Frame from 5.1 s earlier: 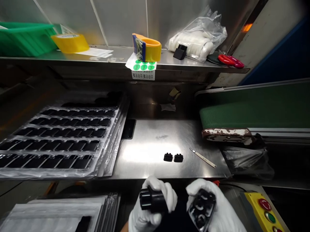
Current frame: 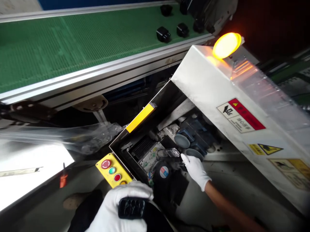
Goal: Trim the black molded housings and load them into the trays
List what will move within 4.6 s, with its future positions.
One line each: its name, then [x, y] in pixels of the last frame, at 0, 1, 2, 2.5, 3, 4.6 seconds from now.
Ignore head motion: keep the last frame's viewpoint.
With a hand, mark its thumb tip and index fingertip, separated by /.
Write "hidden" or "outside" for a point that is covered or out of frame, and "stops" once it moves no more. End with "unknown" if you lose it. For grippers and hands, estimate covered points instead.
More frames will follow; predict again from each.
right hand: [182, 154]/[184, 162] outside unknown

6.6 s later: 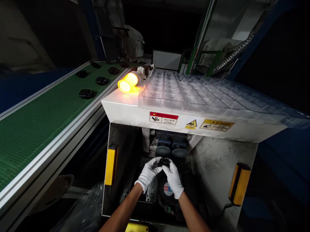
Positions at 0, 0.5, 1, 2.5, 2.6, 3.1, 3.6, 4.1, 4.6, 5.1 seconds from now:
right hand: [164, 165]/[163, 159] [154, 151]/[156, 154] [154, 153]/[156, 156] unknown

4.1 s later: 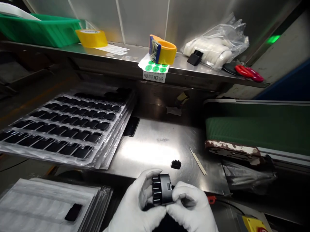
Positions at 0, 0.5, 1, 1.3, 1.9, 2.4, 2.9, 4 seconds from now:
black molded housing: [162, 189] [170, 183] [160, 186] [161, 187] [162, 189] [163, 194] [164, 188] [174, 207]
red-handled screwdriver: [211, 200] [211, 200] [211, 200] [211, 200] [211, 200] [211, 200] [211, 200] outside
left hand: [174, 206]/[162, 174] [177, 195]/[169, 170] [169, 197]/[164, 179] [170, 200]/[166, 185] [171, 203]/[170, 191] [170, 210]/[169, 196] [170, 206]/[164, 163] [177, 223]/[178, 213]
right hand: [165, 210]/[172, 211] [169, 202]/[174, 206] [168, 200]/[167, 204] [171, 197]/[165, 198] [170, 201]/[170, 197] [175, 203]/[173, 199] [171, 197]/[178, 209] outside

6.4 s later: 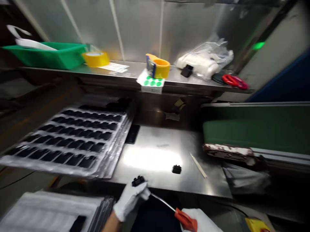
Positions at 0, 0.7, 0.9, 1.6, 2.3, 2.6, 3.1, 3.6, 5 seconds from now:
black molded housing: [139, 182] [175, 174] [188, 171] [185, 191] [170, 180] [168, 180] [167, 188] [167, 182] [177, 205]
red-handled screwdriver: [179, 215] [215, 208] [242, 222] [213, 200] stops
left hand: [146, 182]/[146, 183] [176, 171]/[177, 168] [196, 177]/[197, 175] [196, 208]/[186, 189] [182, 193]/[166, 163] [176, 196]/[168, 163] [178, 201]/[173, 183] [166, 191]/[169, 173] [174, 202]/[185, 204]
right hand: [186, 225]/[186, 229] [228, 228]/[227, 228] [239, 229]/[236, 225] [196, 196]/[194, 201] [176, 194]/[180, 197] [175, 194]/[175, 195] [176, 200]/[172, 198] [178, 184]/[181, 198] outside/[177, 168]

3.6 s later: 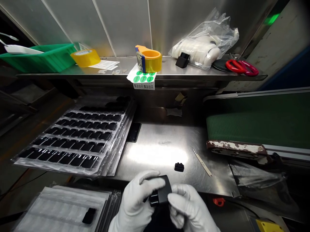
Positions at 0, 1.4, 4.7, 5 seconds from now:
black molded housing: [160, 191] [166, 220] hidden hidden
black molded housing: [179, 168] [179, 168] [161, 176] [179, 180]
left hand: [159, 200]/[162, 181] [163, 219]/[177, 220] [157, 189]/[155, 177] [195, 183]/[190, 173]
right hand: [169, 196]/[174, 209] outside/[168, 179] unknown

